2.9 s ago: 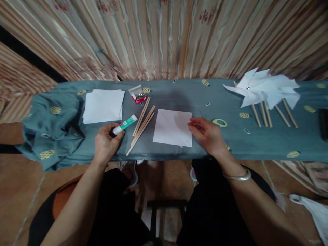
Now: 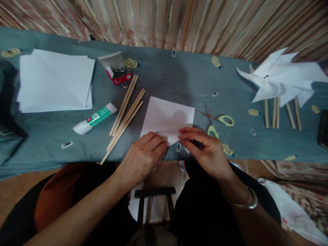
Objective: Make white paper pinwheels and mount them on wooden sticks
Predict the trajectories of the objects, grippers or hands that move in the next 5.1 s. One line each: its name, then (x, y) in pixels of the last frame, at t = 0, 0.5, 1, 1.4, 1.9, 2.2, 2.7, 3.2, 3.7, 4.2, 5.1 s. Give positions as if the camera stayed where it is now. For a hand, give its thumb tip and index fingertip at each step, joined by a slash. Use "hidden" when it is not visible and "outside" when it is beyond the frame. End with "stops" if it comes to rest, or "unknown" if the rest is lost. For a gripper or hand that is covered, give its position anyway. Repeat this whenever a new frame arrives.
left hand: (166, 150)/(170, 147) (166, 148)/(169, 147) (164, 151)/(173, 141) (165, 153)/(174, 144) stops
right hand: (182, 141)/(179, 139) (175, 134)/(174, 136) (174, 133)/(173, 134) (174, 131)/(173, 133) (174, 131)/(172, 132) (173, 131)/(172, 132) (173, 132)/(170, 132) (174, 133)/(167, 131) (174, 134)/(166, 129) (172, 137)/(166, 130) (193, 121)/(182, 110)

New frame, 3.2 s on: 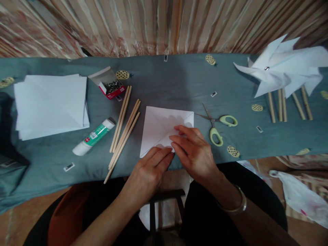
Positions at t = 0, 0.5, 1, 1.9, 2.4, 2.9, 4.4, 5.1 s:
white paper square for a pinwheel: (167, 131) (167, 131) (167, 130) (168, 132) (167, 132) (168, 138) (180, 144) (173, 134)
left hand: (169, 163)/(176, 154) (169, 164)/(177, 155) (169, 163)/(176, 154) (168, 162)/(176, 155) (164, 160)/(173, 151) (144, 145)/(152, 141) (178, 179)/(183, 170) (169, 161)/(173, 152)
right hand: (176, 142)/(168, 140) (175, 143)/(167, 138) (173, 147)/(167, 139) (194, 129)/(181, 118) (187, 120)/(183, 110) (191, 136)/(190, 127) (203, 135)/(194, 120) (189, 153)/(179, 142)

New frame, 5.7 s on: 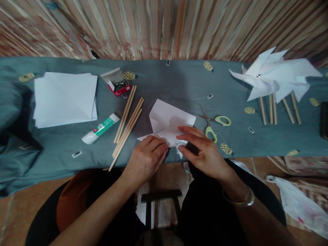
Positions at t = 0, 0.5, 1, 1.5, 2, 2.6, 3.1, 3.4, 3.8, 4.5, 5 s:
left hand: (168, 150)/(170, 147) (166, 146)/(167, 144) (165, 148)/(169, 142) stops
right hand: (181, 146)/(175, 140) (175, 140)/(174, 142) (173, 136)/(173, 138) (174, 135)/(172, 137) (174, 136)/(171, 138) (174, 137)/(168, 134) (176, 137)/(165, 131) (175, 137)/(165, 130) (174, 138)/(165, 130) (181, 136)/(168, 127) (174, 136)/(164, 130)

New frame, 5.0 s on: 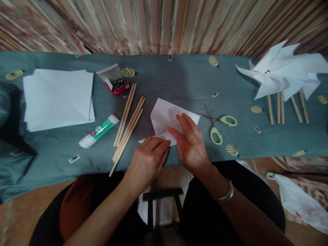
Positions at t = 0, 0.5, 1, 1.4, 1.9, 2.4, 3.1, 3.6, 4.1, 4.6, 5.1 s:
white paper square for a pinwheel: (170, 127) (172, 128) (175, 135) (177, 136) (174, 135) (170, 132) stops
left hand: (169, 149)/(171, 143) (166, 149)/(170, 140) (151, 142)/(159, 134) (176, 164)/(178, 155) (161, 161)/(167, 155) (164, 161)/(170, 149) (164, 163)/(172, 150) (164, 159)/(170, 148) stops
right hand: (178, 138)/(167, 132) (188, 120)/(185, 104) (195, 128)/(195, 114) (201, 135)/(198, 120) (193, 144)/(181, 135) (181, 148)/(176, 147) (177, 145)/(175, 145) (175, 143)/(175, 142) stops

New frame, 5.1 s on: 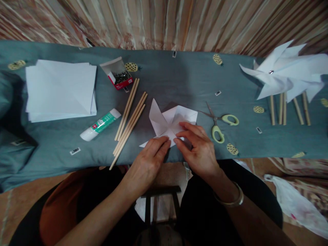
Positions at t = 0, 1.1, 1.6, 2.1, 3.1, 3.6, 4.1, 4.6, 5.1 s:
white paper square for a pinwheel: (171, 126) (170, 126) (170, 126) (170, 126) (171, 126) (169, 133) (185, 130) (185, 128) (184, 126)
left hand: (165, 153)/(174, 143) (165, 153)/(173, 142) (165, 152)/(173, 141) (166, 153)/(172, 142) (163, 151)/(171, 141) (150, 145)/(159, 138) (168, 153)/(174, 141) (178, 153)/(180, 144) (179, 151)/(179, 144)
right hand: (177, 138)/(175, 138) (177, 139)/(167, 133) (176, 138)/(165, 131) (172, 137)/(164, 133) (185, 112)/(182, 95) (194, 129)/(192, 114) (205, 140)/(206, 127) (200, 150)/(191, 145) (195, 152)/(186, 144)

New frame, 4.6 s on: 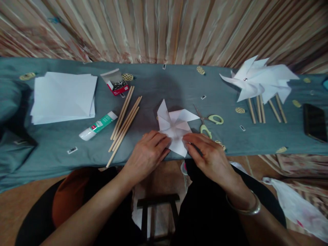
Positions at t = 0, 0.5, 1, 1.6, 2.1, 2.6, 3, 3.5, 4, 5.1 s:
right hand: (188, 145)/(181, 142) (184, 148)/(177, 141) (180, 139)/(177, 139) (178, 135)/(179, 129) (179, 137)/(175, 134) (178, 140)/(171, 133) (178, 140)/(171, 134) (178, 139)/(169, 133) (178, 137)/(174, 132) (176, 135)/(172, 127)

